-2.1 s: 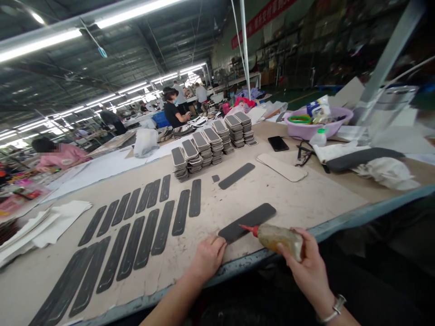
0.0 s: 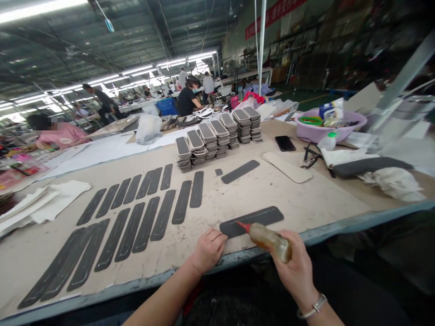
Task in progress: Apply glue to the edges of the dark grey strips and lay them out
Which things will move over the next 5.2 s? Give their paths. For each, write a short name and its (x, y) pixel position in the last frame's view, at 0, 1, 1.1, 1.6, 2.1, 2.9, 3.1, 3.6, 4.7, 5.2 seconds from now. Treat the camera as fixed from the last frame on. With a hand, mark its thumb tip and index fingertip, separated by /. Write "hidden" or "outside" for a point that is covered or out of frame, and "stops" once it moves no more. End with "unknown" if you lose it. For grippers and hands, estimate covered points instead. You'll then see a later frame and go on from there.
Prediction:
glue bottle with red nozzle: (268, 240) (251, 244) (254, 247) (291, 237) (277, 234) (300, 223) (297, 219) (302, 234) (321, 229) hidden
dark grey rounded strip: (251, 222) (248, 217) (248, 218) (247, 218) (246, 218) (245, 218) (245, 218) (246, 218) (221, 173) (219, 170)
left hand: (224, 240)/(229, 239) (224, 239)/(225, 243) (224, 239)/(225, 243) (224, 240)/(229, 238) (225, 239)/(229, 238) (225, 238)/(228, 238) (225, 238)/(229, 238) (225, 238)/(229, 238) (197, 163)/(200, 162) (208, 187)/(208, 186)
right hand: (273, 245)/(280, 235) (256, 247)/(257, 237) (259, 250)/(259, 240) (294, 242)/(299, 233) (283, 240)/(283, 230) (301, 226)/(311, 220) (300, 222)/(308, 215) (303, 236)/(312, 230) (326, 231)/(342, 227) unknown

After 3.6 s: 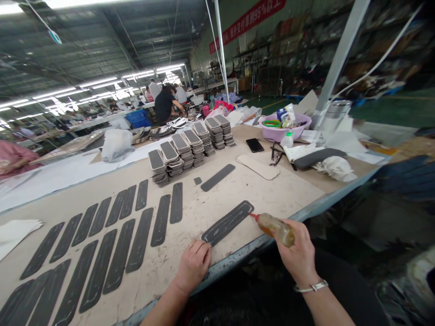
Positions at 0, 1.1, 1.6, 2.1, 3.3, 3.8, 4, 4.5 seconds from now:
glue bottle with red nozzle: (275, 228) (288, 220) hidden hidden (286, 219) (288, 219) (287, 220) (293, 221)
dark grey rounded strip: (228, 223) (197, 182) (196, 179) (194, 189) (190, 188) stops
dark grey rounded strip: (218, 177) (218, 177) (218, 177) (218, 177) (220, 176) (236, 185) (249, 198) (225, 190)
left hand: (209, 249)/(212, 248) (169, 177)/(173, 175) (186, 199)/(185, 199) (194, 209)/(194, 209) (209, 187)/(208, 189) (223, 199)/(222, 202) (230, 209)/(229, 214) (211, 212)/(210, 216)
right hand: (276, 230)/(281, 222) (291, 222)/(304, 214) unknown

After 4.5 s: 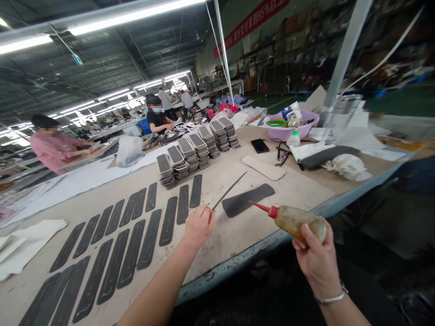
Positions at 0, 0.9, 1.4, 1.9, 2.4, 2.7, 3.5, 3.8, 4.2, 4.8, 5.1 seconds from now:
glue bottle with red nozzle: (298, 223) (237, 249) (247, 242) (275, 224) (239, 248) (236, 250) (268, 241) (265, 241) (270, 232) (281, 222) (276, 236)
dark grey rounded strip: (228, 191) (231, 227) stops
left hand: (215, 213)/(214, 217) (213, 256)/(219, 252) stops
right hand: (304, 226)/(317, 220) (243, 253)/(244, 242) (256, 247)/(251, 237) (278, 227)/(281, 219) (245, 251)/(244, 242) (241, 252)/(239, 244) (270, 244)/(275, 235) (265, 245)/(271, 235) (270, 235)/(276, 227) (281, 223)/(290, 216) (275, 238)/(282, 229)

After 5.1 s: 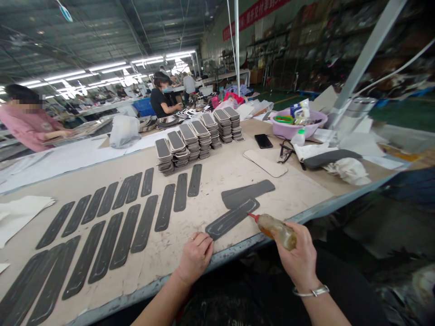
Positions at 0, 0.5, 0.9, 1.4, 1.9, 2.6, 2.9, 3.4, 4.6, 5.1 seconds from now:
glue bottle with red nozzle: (275, 230) (272, 221) (248, 241) hidden hidden (306, 221) (304, 221) (300, 220) hidden hidden
dark grey rounded strip: (232, 218) (231, 218) (232, 216) (237, 216) (229, 217) (210, 171) (207, 176) (205, 172) (206, 178) (206, 178)
dark grey rounded strip: (248, 193) (248, 193) (248, 193) (248, 193) (248, 193) (248, 193) (248, 193) (248, 193) hidden (224, 195)
left hand: (211, 243)/(215, 241) (211, 243)/(215, 242) (211, 244)/(215, 243) (214, 247)/(213, 247) (205, 229)/(208, 230) (206, 178)/(204, 180) (210, 190)/(210, 191) (211, 186)/(212, 186) unknown
right hand: (275, 232)/(283, 224) (272, 226)/(282, 218) (250, 246)/(255, 234) unknown

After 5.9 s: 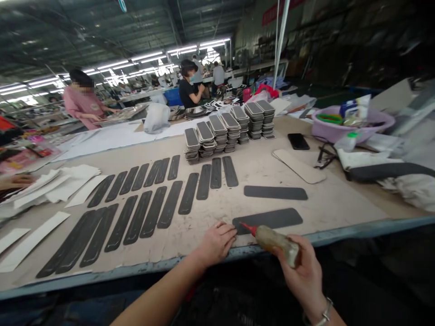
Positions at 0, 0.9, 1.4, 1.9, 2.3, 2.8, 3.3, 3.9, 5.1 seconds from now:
glue bottle with red nozzle: (276, 244) (286, 238) (321, 232) (279, 241) (270, 243) (289, 251) (333, 244) (314, 241) (321, 244)
left hand: (234, 239)/(240, 233) (235, 236)/(241, 233) (235, 236)/(239, 235) (235, 235)/(240, 235) (236, 235)/(240, 235) (236, 235)/(240, 235) (236, 235)/(240, 235) (237, 235)/(240, 235) (234, 229)/(237, 233)
right hand: (278, 249)/(287, 238) (293, 245)/(294, 237) (324, 236)/(331, 231) (283, 244)/(289, 237) (276, 246)/(278, 239) (293, 254)/(298, 247) (333, 247)/(346, 243) (316, 246)/(324, 240) (325, 246)/(340, 240)

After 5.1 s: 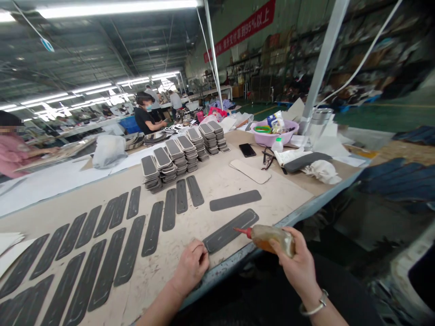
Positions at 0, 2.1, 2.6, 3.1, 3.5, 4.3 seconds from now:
glue bottle with red nozzle: (271, 239) hidden hidden (289, 228) (288, 229) (246, 246)
dark grey rounded strip: (231, 231) (212, 177) (208, 176) (206, 180) stops
dark grey rounded strip: (235, 200) (235, 200) (235, 200) (238, 199) (237, 199) (224, 225)
left hand: (204, 253)/(207, 256) (214, 191)/(212, 191) (214, 191)/(213, 188) (222, 210)/(221, 208) (221, 212)/(220, 214) (205, 258)/(210, 254)

